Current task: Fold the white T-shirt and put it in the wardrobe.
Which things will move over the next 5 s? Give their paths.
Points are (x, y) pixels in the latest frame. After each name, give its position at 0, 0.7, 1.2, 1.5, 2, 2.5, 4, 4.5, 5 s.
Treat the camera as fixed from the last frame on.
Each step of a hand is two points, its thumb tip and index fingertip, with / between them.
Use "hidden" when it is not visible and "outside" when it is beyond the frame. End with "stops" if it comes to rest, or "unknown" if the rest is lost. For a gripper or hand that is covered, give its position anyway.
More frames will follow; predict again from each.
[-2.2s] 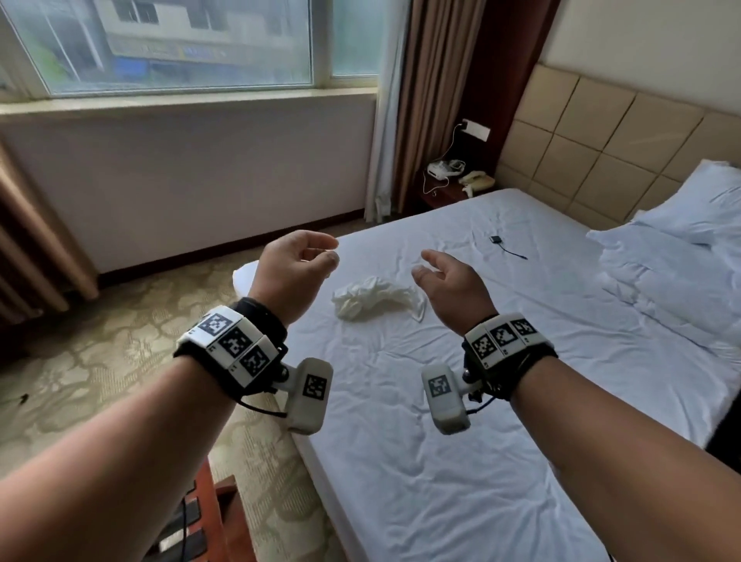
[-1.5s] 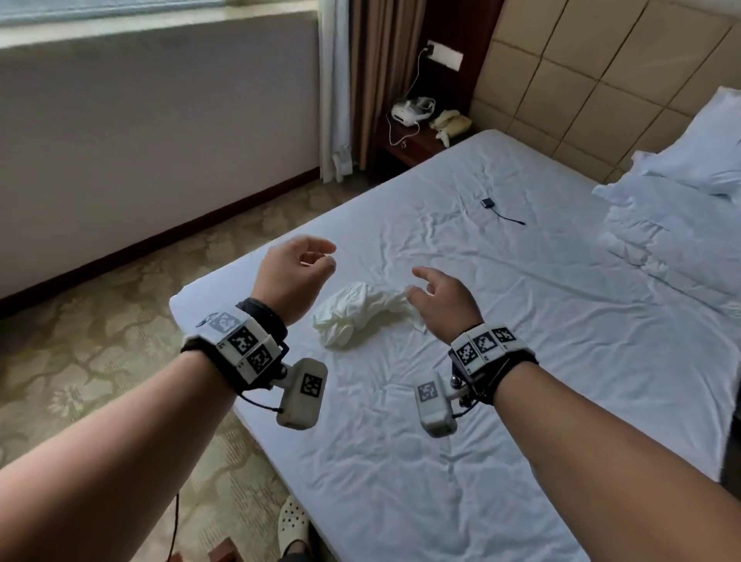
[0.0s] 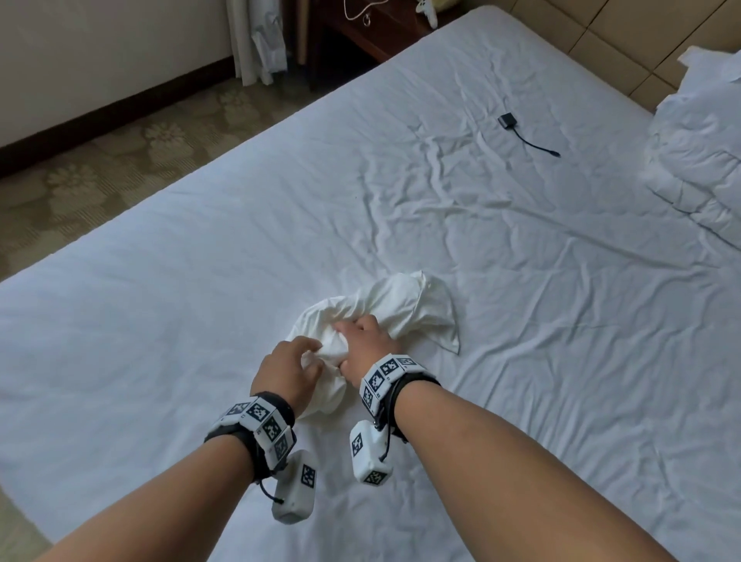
white T-shirt: (373, 311) (407, 394) (430, 431) (440, 439) (554, 551) outside outside outside outside
left hand: (316, 363)/(319, 347) (415, 456)/(408, 451) (470, 491)/(442, 500) (478, 497)/(472, 486) outside/(569, 561) outside outside outside outside
right hand: (341, 363)/(336, 325) (443, 442)/(436, 430) (478, 480)/(471, 481) (523, 493)/(504, 487) (621, 545)/(606, 532) outside outside outside outside

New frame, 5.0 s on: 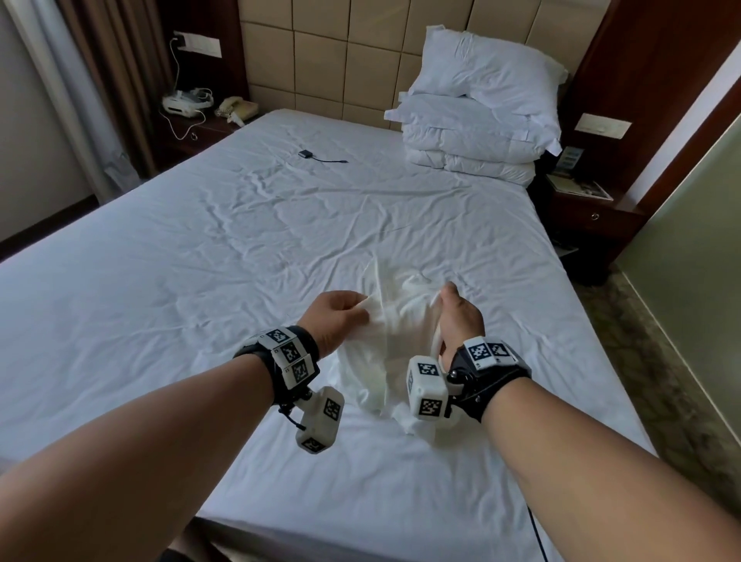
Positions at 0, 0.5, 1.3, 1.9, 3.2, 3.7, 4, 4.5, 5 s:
white T-shirt: (391, 336) (380, 357) (390, 327) (393, 343) (371, 331) (412, 341) (419, 332) (423, 347) (416, 356)
left hand: (373, 311)/(376, 314) (376, 286)/(389, 278) (312, 251)/(312, 256) (332, 293)/(328, 300) (394, 295)/(382, 303) (398, 365)/(397, 342) (379, 290)/(374, 304) (395, 307)/(396, 290) (388, 303)/(391, 297)
right hand: (448, 281)/(437, 313) (372, 322)/(388, 287) (496, 281)/(499, 290) (469, 302)/(489, 294) (362, 339)/(380, 271) (434, 287)/(427, 291) (464, 280)/(453, 303) (499, 296)/(493, 305) (455, 321)/(479, 293)

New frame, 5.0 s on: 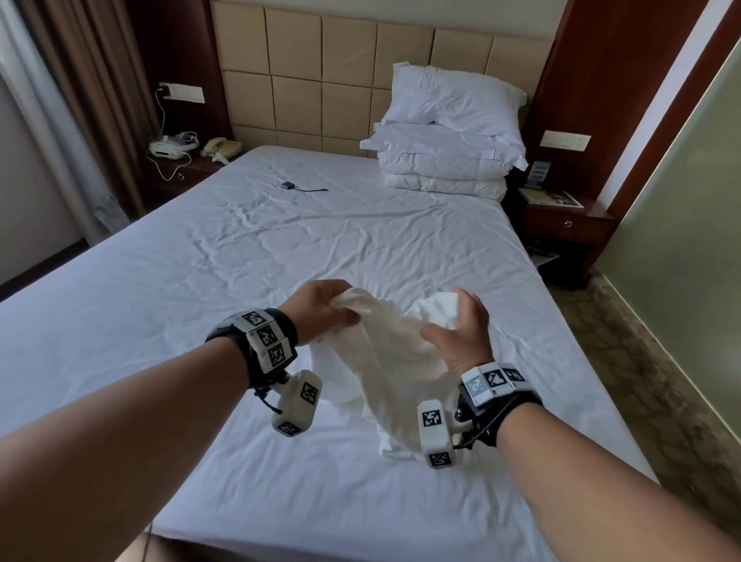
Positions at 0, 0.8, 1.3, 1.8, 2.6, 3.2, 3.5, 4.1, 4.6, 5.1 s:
white T-shirt: (388, 362) (402, 361) (394, 373) (384, 342) (369, 333) (374, 339) (378, 341) (380, 343) (378, 334) (376, 334)
left hand: (357, 314)/(359, 309) (349, 321)/(338, 340) (333, 366)/(329, 361) (278, 241)/(282, 256) (236, 212)/(237, 235) (289, 253)/(282, 262) (318, 258)/(313, 264) (334, 287)/(330, 268) (341, 336)/(338, 337) (361, 360)/(359, 377)
right hand: (421, 327)/(443, 299) (445, 301)/(445, 301) (458, 298)/(461, 304) (460, 289)/(473, 303) (499, 287)/(501, 300) (467, 272)/(466, 278) (460, 272)/(463, 285) (418, 303)/(431, 285) (425, 329)/(438, 332) (377, 389)/(415, 374)

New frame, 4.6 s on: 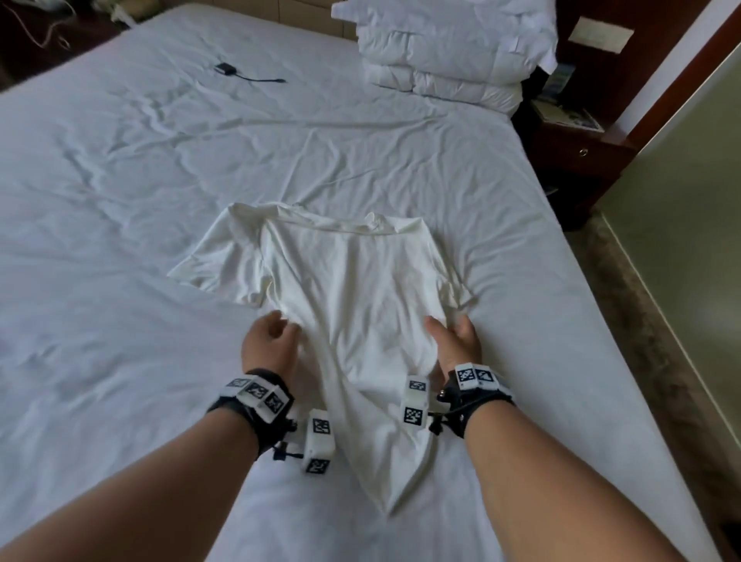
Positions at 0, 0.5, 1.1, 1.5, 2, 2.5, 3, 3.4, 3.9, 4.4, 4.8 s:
white T-shirt: (353, 319) (350, 325) (350, 340) (338, 345) (329, 360) (310, 375) (304, 381) (296, 389) (296, 393) (326, 416) (330, 413)
left hand: (296, 323)/(292, 323) (326, 371)/(322, 396) (315, 398)/(312, 402) (257, 362)/(277, 388) (241, 466)/(243, 466) (141, 456)/(141, 490) (141, 489)/(128, 509) (116, 480)/(94, 524) (101, 535)/(93, 547) (77, 541)/(76, 544) (142, 543)/(123, 476)
right hand: (422, 317)/(438, 313) (350, 421)/(404, 382) (408, 410)/(418, 435) (429, 407)/(417, 414) (378, 480)/(383, 452) (388, 477)/(367, 482) (361, 515)/(362, 487) (309, 545)/(321, 503) (403, 490)/(387, 483) outside outside

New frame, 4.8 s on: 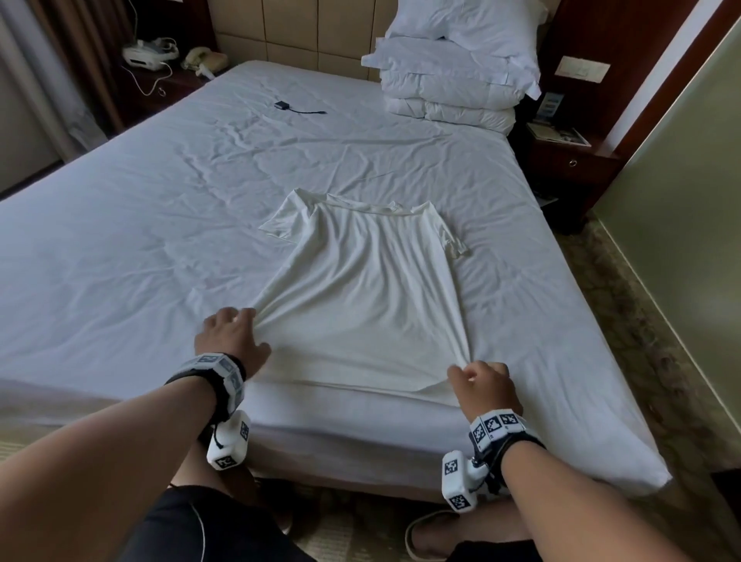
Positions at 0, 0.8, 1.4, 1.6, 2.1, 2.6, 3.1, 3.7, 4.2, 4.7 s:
white T-shirt: (368, 295) (369, 306) (369, 299) (369, 299) (359, 299) (355, 303) (363, 279) (368, 245) stops
left hand: (267, 344)/(254, 313) (284, 395)/(295, 395) (294, 348)/(291, 331) (287, 338)/(286, 325) (243, 331)/(237, 333) (265, 324)/(262, 312) (380, 312)/(379, 307) (438, 239)/(439, 240) (445, 244)/(435, 242) (452, 256)/(443, 248)
right hand: (457, 372)/(461, 383) (479, 407)/(478, 396) (393, 367)/(395, 338) (363, 363)/(366, 334) (378, 355)/(379, 328) (371, 356)/(376, 326) (398, 322)/(396, 309) (471, 237)/(463, 243) (448, 230)/(445, 242) (460, 235)/(457, 239)

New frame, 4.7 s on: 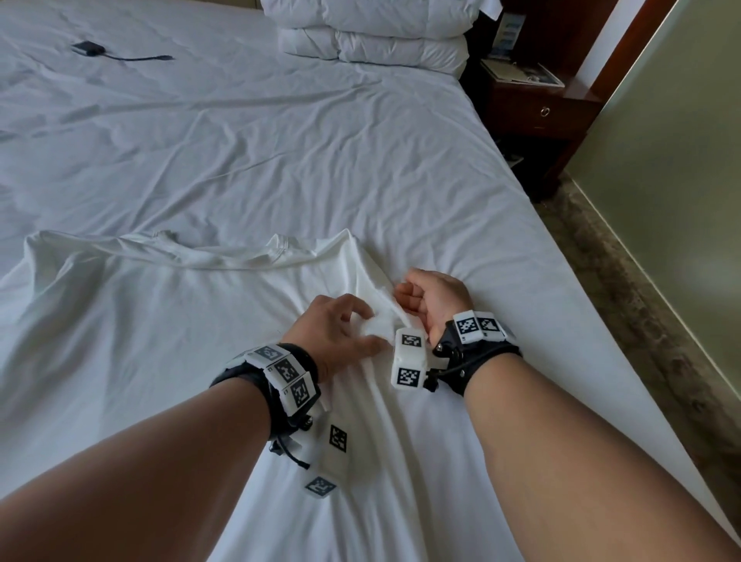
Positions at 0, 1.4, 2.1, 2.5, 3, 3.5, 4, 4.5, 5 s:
white T-shirt: (203, 353) (214, 352) (246, 347) (239, 345) (242, 343) (308, 378) (258, 361) (240, 368) (134, 428)
left hand: (390, 341)/(373, 318) (421, 316)/(418, 320) (439, 327)/(437, 326) (427, 340)/(436, 322) (450, 336)/(454, 341) (315, 307)/(331, 299) (191, 275)/(179, 248) (160, 278)/(158, 252) outside
right hand: (405, 277)/(401, 285) (464, 282)/(453, 267) (452, 279)/(453, 284) (476, 288)/(479, 278) (467, 284)/(471, 279) (476, 260)/(479, 259) (326, 250)/(322, 246) (294, 246)/(315, 216) (74, 334)/(76, 312)

